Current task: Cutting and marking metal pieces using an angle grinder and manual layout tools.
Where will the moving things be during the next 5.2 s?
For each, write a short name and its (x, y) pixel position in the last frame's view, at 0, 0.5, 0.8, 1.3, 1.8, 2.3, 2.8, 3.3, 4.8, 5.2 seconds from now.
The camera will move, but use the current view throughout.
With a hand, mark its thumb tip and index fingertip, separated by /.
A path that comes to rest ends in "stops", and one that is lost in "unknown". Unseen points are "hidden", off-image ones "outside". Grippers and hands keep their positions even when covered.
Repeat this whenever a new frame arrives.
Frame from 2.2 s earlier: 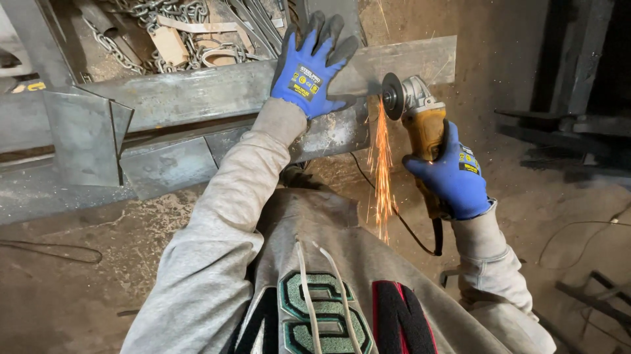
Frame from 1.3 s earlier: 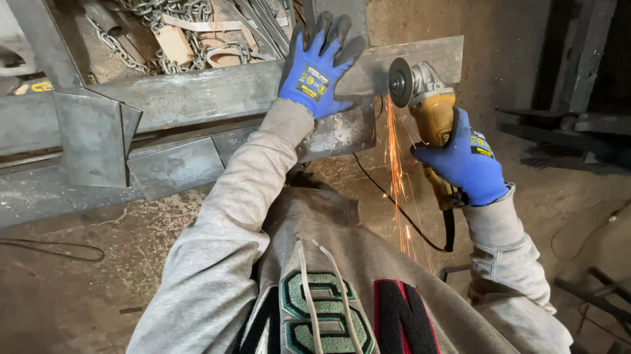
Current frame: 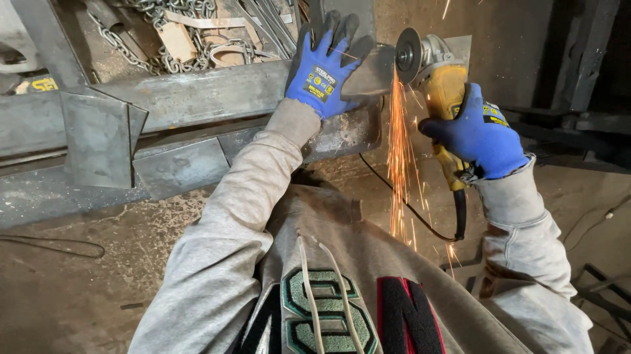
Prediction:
yellow angle grinder: (447, 96) (448, 83) (450, 85) (446, 122) (449, 85) (450, 82) (448, 122) (447, 122) (451, 92) (452, 82)
right hand: (423, 128)/(465, 92) (427, 117)/(461, 85) (426, 117)/(457, 86) (426, 154)/(469, 111) (429, 115)/(459, 98) (431, 112)/(463, 88) (430, 153)/(461, 125) (431, 153)/(454, 127) (431, 121)/(467, 91) (431, 113)/(466, 84)

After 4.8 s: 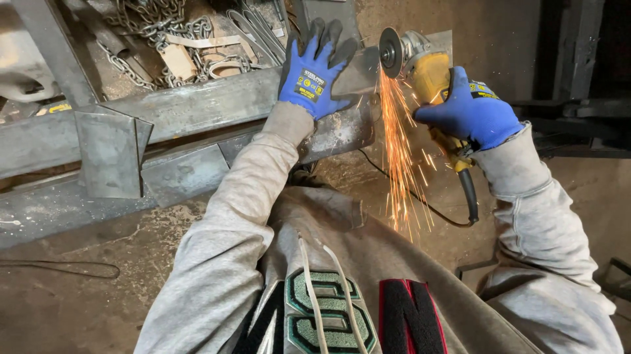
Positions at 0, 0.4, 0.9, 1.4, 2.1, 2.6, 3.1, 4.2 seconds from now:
yellow angle grinder: (435, 85) (434, 75) (435, 70) (435, 99) (435, 91) (434, 71) (436, 112) (433, 90)
right hand: (417, 115)/(451, 83) (417, 107)/(449, 77) (418, 106)/(464, 57) (420, 130)/(451, 95) (421, 121)/(455, 89) (418, 105)/(461, 59) (422, 144)/(451, 110) (421, 122)/(452, 94)

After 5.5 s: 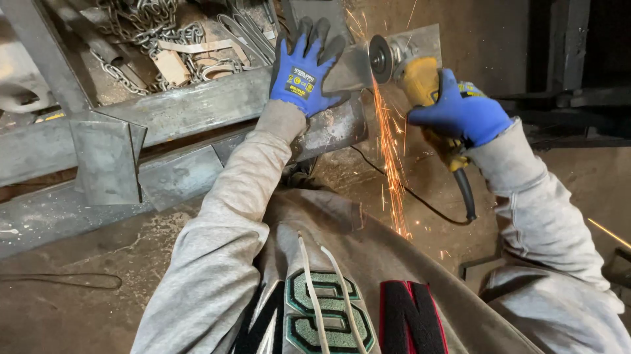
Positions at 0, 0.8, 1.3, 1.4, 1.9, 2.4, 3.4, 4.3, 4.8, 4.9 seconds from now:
yellow angle grinder: (425, 88) (421, 70) (426, 102) (426, 112) (423, 76) (422, 85) (421, 72) (424, 111) (423, 70) (422, 70)
right hand: (413, 119)/(445, 82) (408, 102)/(448, 56) (412, 133)/(442, 104) (417, 144)/(439, 114) (407, 105)/(444, 64) (410, 117)/(444, 77) (407, 106)/(444, 64) (410, 142)/(438, 108) (408, 103)/(444, 60) (409, 103)/(445, 61)

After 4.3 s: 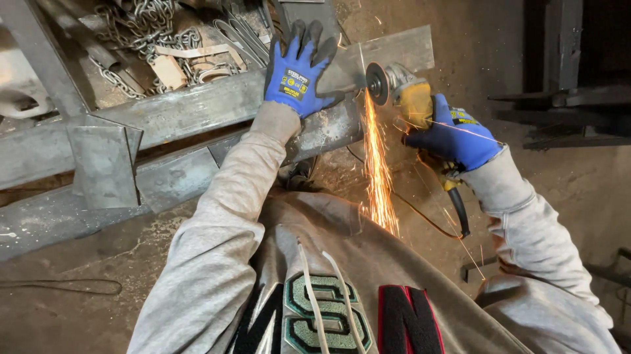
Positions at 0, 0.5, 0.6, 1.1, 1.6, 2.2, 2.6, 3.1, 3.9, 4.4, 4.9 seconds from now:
yellow angle grinder: (419, 110) (417, 69) (416, 70) (417, 69) (419, 110) (418, 99) (418, 75) stops
right hand: (405, 141)/(433, 107) (402, 102)/(438, 60) (403, 103)/(439, 61) (404, 103)/(443, 55) (407, 139)/(433, 113) (405, 130)/(436, 96) (402, 107)/(438, 65) (405, 101)/(443, 59) (405, 99)/(439, 58) (406, 104)/(440, 62) (409, 109)/(439, 66)

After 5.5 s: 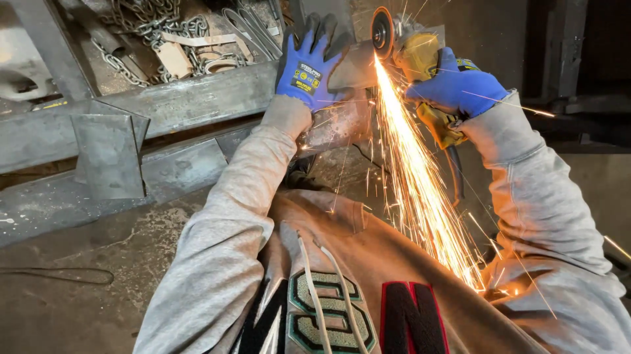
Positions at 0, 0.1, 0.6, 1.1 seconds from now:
yellow angle grinder: (423, 64) (423, 64) (424, 101) (424, 104)
left hand: (349, 99)/(348, 43) (351, 98)/(344, 48) (346, 98)/(334, 49) (348, 95)/(339, 38)
right hand: (410, 92)/(428, 60) (410, 94)/(442, 56) (415, 132)/(444, 95) (412, 134)/(436, 107)

